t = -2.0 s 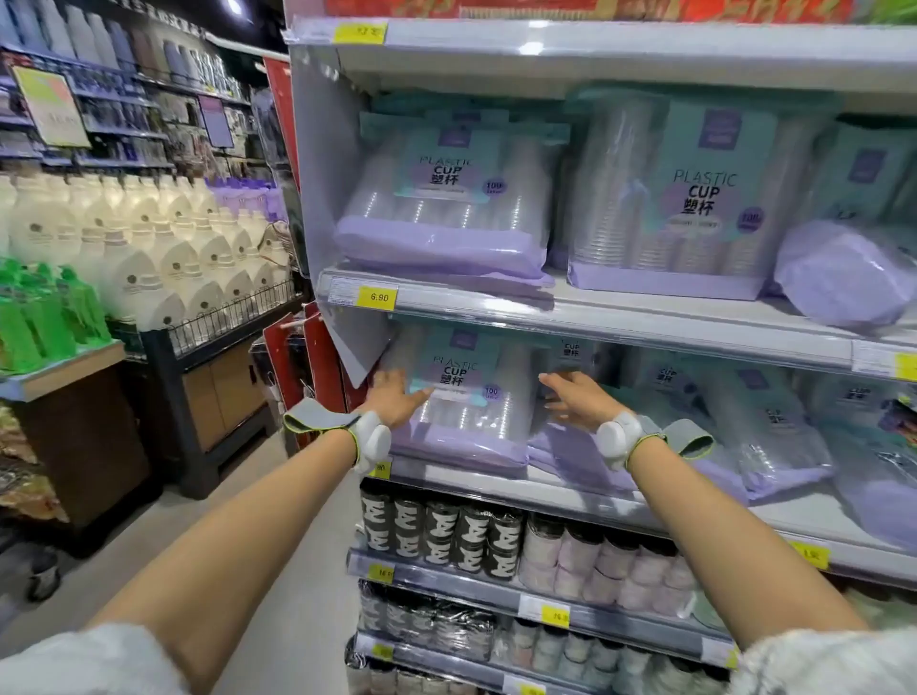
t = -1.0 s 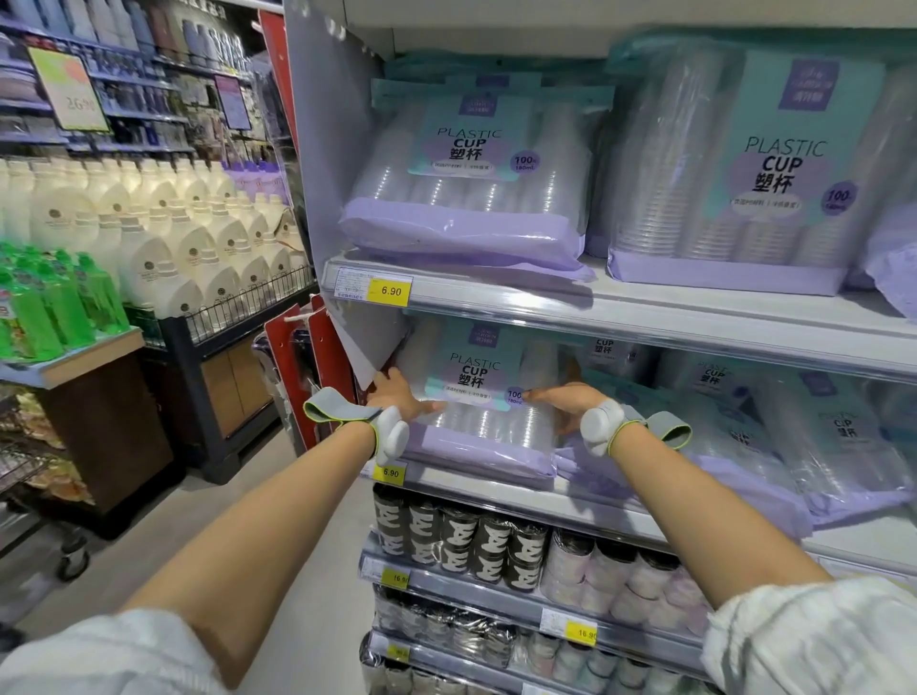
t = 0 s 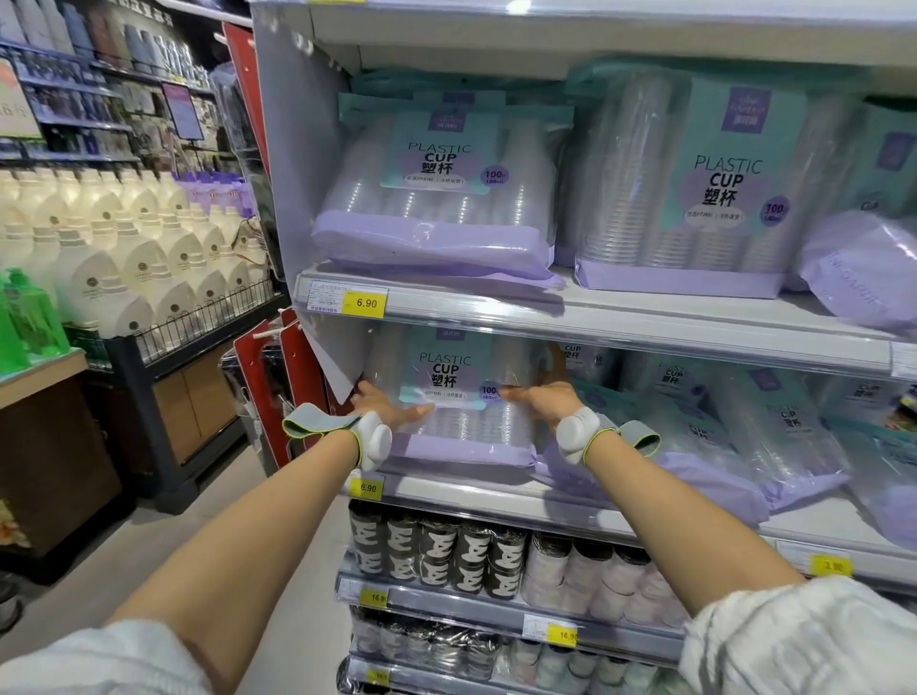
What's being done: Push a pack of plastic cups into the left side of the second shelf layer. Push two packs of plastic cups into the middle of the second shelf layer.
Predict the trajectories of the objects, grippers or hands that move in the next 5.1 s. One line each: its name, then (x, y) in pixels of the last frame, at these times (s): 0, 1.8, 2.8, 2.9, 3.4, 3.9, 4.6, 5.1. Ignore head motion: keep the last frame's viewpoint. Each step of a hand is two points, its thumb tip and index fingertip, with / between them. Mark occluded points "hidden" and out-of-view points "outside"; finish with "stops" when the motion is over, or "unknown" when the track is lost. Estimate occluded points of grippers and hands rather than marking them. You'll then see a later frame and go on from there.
narrow teal and purple pack of plastic cups: (576, 470) (576, 470) (576, 470) (576, 470) (576, 470) (576, 470) (620, 446) (621, 442)
left hand: (432, 406)/(357, 384) (427, 413)/(402, 408) (408, 403)/(391, 394) (404, 406)/(381, 379) (424, 412)/(404, 405) (546, 430)/(517, 435) (606, 433)/(556, 433) (615, 440)/(572, 441)
right hand: (495, 392)/(522, 394) (502, 387)/(535, 342) (496, 384)/(528, 345) (496, 385)/(529, 344) (549, 379)/(572, 354) (691, 408)/(692, 403) (723, 436)/(733, 439) (700, 442)/(709, 452)

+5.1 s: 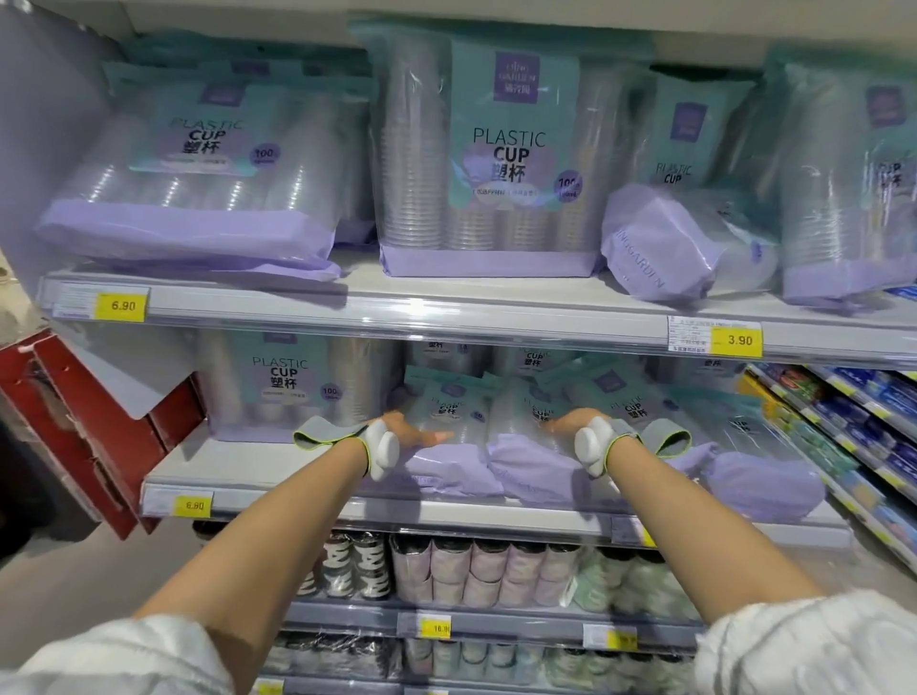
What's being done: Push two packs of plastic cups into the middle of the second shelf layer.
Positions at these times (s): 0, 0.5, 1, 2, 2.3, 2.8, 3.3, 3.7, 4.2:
narrow teal and purple pack of plastic cups: (447, 434) (439, 433) (440, 432) (453, 390) (452, 393) (449, 405) (449, 399) (448, 394) (450, 388)
narrow teal and purple pack of plastic cups: (533, 437) (530, 435) (523, 414) (557, 395) (556, 397) (547, 413) (544, 406) (539, 400) (536, 394)
left hand: (450, 432)/(417, 435) (445, 434)/(436, 434) (440, 443)/(442, 442) (439, 414)/(438, 401) (438, 416)/(423, 413) (442, 448)/(412, 415) (450, 432)/(408, 395) (443, 420)/(406, 379) (446, 416)/(412, 377)
right hand: (542, 425)/(558, 434) (535, 416)/(549, 431) (543, 417)/(533, 413) (563, 386)/(572, 383) (558, 396)/(570, 391) (544, 427)/(573, 423) (549, 417)/(594, 396) (544, 412)/(587, 386) (538, 402)/(581, 374)

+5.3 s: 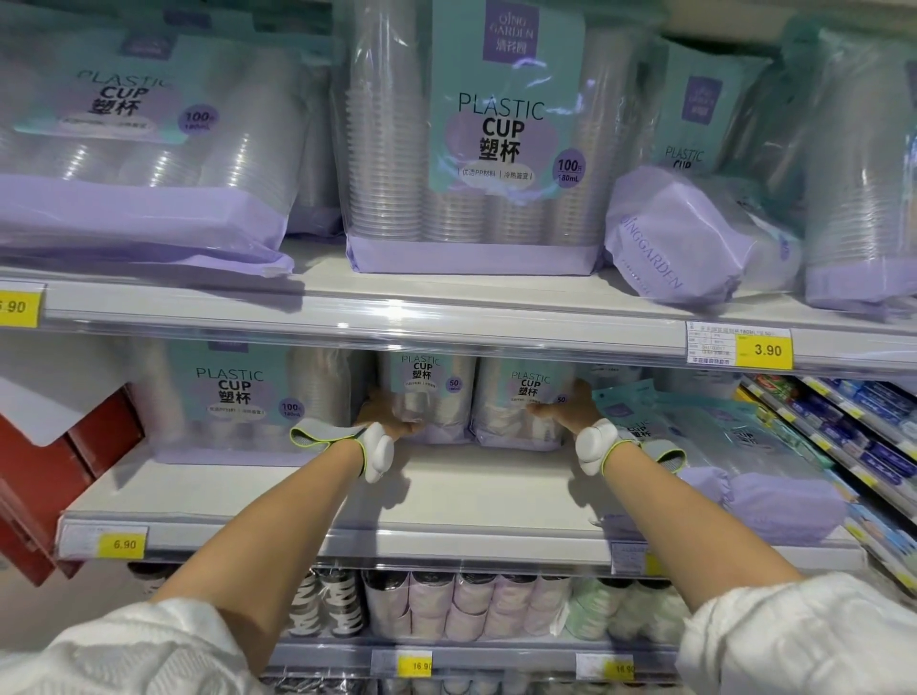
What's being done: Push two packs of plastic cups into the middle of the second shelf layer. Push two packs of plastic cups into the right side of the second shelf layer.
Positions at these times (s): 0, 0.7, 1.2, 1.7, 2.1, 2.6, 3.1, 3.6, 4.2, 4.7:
narrow teal and purple pack of plastic cups: (656, 441) (656, 441) (656, 441) (679, 471) (713, 470) (724, 472) (729, 467) (676, 436) (705, 445) (731, 449)
narrow teal and purple pack of plastic cups: (762, 470) (762, 470) (762, 470) (760, 476) (740, 469) (752, 471) (756, 463) (762, 439) (769, 437) (780, 439)
left hand: (422, 423)/(383, 397) (422, 454)/(391, 440) (527, 453)/(502, 464) (637, 438)/(589, 450) (672, 442)/(626, 454) (662, 469)/(648, 459) (672, 460)/(641, 458) (639, 445)/(592, 431) (650, 463)/(589, 415) (698, 468)/(601, 430)
right hand: (521, 406)/(567, 387) (558, 417)/(587, 400) (682, 438)/(697, 438) (765, 442)/(768, 432) (761, 452)/(788, 444) (771, 458)/(777, 468) (781, 454)/(781, 460) (796, 461)/(785, 450) (803, 467)/(810, 434) (818, 480)/(828, 440)

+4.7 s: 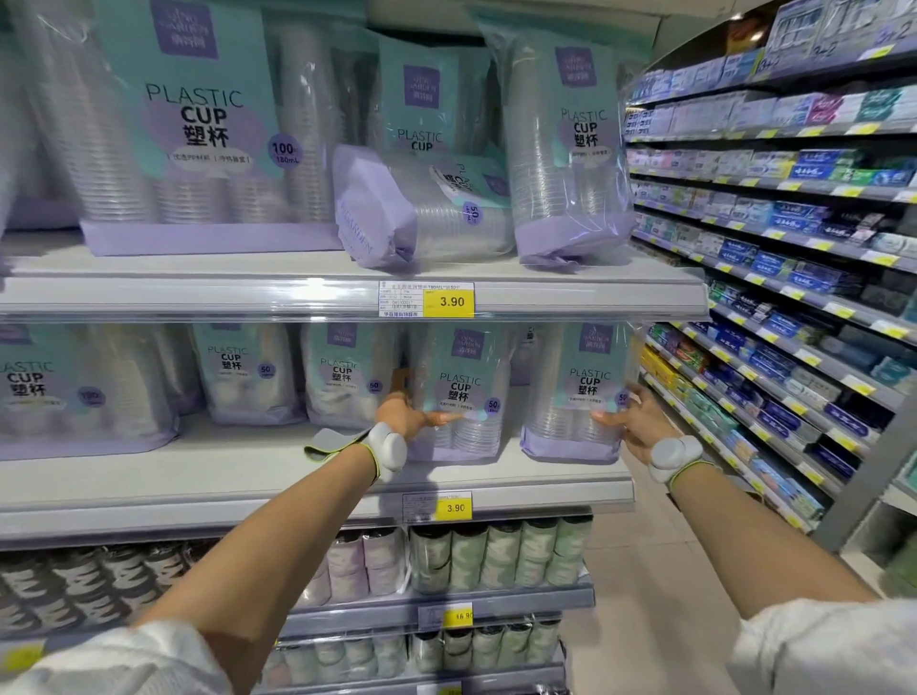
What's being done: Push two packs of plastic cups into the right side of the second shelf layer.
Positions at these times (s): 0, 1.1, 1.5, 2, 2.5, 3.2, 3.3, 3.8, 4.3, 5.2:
narrow teal and purple pack of plastic cups: (458, 394) (461, 388) (462, 382) (460, 375) (458, 373) (459, 371) (460, 370) (462, 367) (445, 365) (445, 365)
narrow teal and purple pack of plastic cups: (576, 391) (570, 388) (556, 383) (547, 377) (541, 374) (539, 372) (541, 370) (541, 368) (545, 361) (545, 361)
left hand: (469, 419)/(413, 396) (458, 408)/(422, 386) (466, 405)/(417, 362) (472, 391)/(413, 355) (459, 386)/(412, 345) (456, 384)/(409, 348) (456, 387)/(412, 361) (459, 385)/(412, 366) (440, 387)/(406, 366) (339, 439)/(318, 429)
right hand: (593, 423)/(615, 389) (586, 421)/(612, 383) (569, 413)/(594, 374) (559, 397)/(584, 368) (552, 386)/(581, 360) (543, 385)/(571, 362) (544, 383)/(574, 362) (553, 379)/(593, 362) (563, 388)/(594, 378) (507, 428)/(500, 431)

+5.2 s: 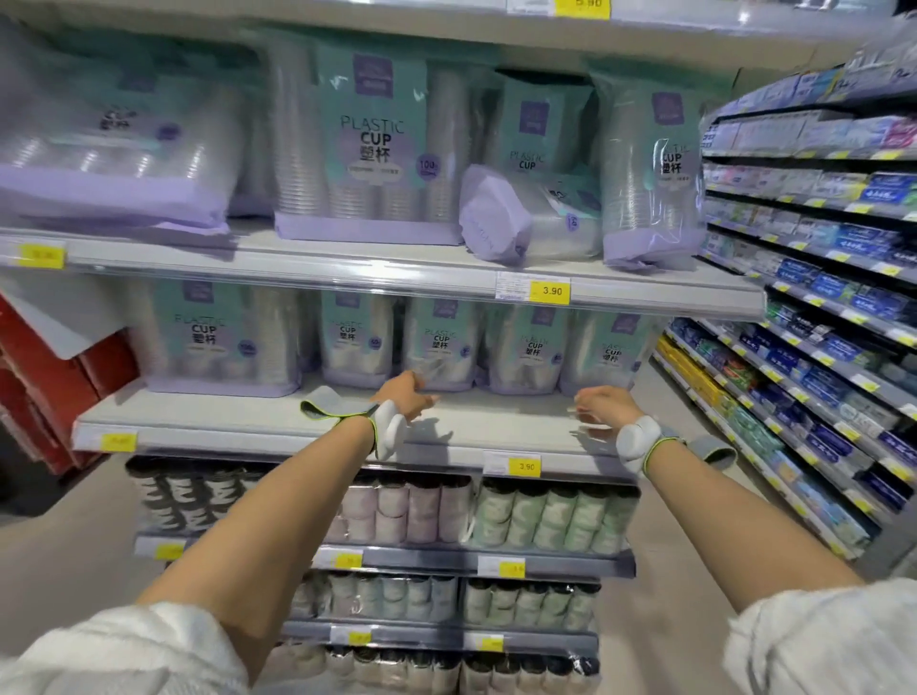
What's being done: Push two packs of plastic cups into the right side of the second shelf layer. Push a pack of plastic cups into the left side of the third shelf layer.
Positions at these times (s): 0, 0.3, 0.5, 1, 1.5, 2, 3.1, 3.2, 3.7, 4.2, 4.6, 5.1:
wide teal and purple pack of plastic cups: (117, 140) (117, 140) (117, 140) (117, 140) (117, 140) (117, 140) (184, 143) (184, 140) (178, 143) (176, 145) (170, 143) (165, 136)
left hand: (438, 398)/(418, 390) (373, 404)/(364, 404) (337, 407)/(327, 414) (215, 347)/(207, 365) (50, 246)/(40, 263) outside/(13, 175) (57, 141)/(19, 149) (63, 143)/(15, 147) (74, 148)/(6, 136) (90, 185)/(17, 145) (100, 190)/(48, 157) (116, 195)/(89, 178)
right hand: (578, 402)/(571, 404) (535, 418)/(534, 417) (500, 411)/(495, 412) (383, 357)/(380, 354) (235, 255)/(238, 257) (227, 190)/(243, 205) (159, 163)/(226, 166) (169, 160)/(247, 149) (182, 188)/(250, 161) (213, 201)/(256, 174) (211, 201)/(252, 178) (217, 193)/(263, 170)

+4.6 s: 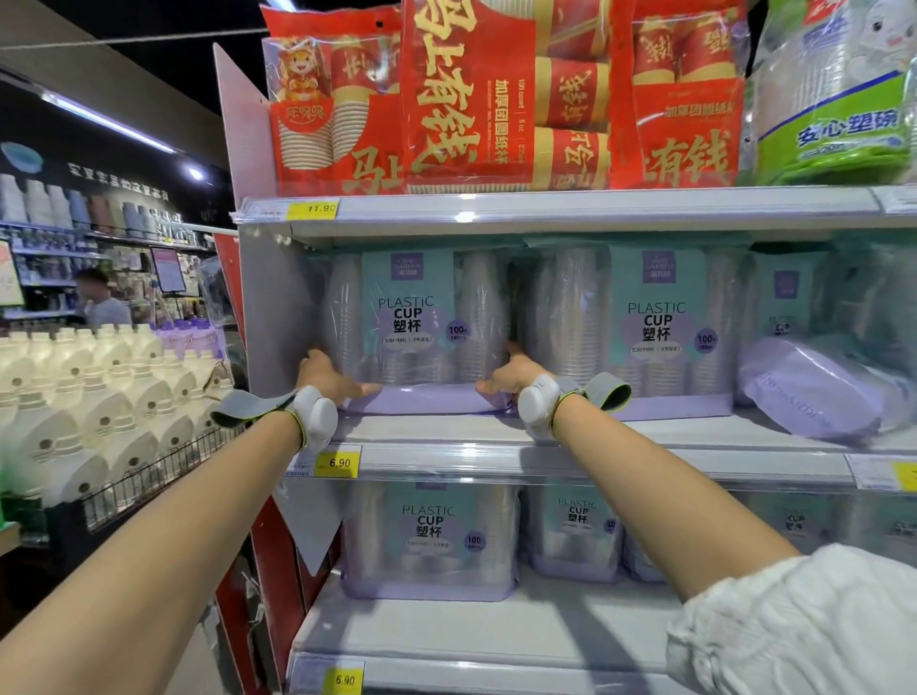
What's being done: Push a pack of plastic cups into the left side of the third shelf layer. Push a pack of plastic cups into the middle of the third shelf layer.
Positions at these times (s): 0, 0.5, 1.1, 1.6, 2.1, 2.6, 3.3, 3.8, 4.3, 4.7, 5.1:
wide teal and purple pack of plastic cups: (635, 330) (635, 330) (635, 330) (635, 330) (635, 330) (626, 330) (624, 336) (612, 332) stops
left hand: (380, 387)/(327, 358) (382, 388)/(349, 372) (376, 376)/(314, 364) (508, 370)/(481, 384) (568, 376)/(516, 368) (614, 379)/(528, 350) (592, 384)/(544, 355) (565, 376)/(514, 328) (564, 373)/(527, 286) (561, 369)/(528, 284) (557, 373)/(512, 328)
right hand: (480, 388)/(502, 360) (479, 379)/(507, 351) (494, 383)/(503, 386) (589, 376)/(582, 378) (697, 365)/(699, 375) (727, 337)/(744, 339) (704, 314)/(739, 304) (675, 319)/(718, 294) (675, 319)/(720, 288) (673, 323)/(719, 286) (701, 317)/(727, 292)

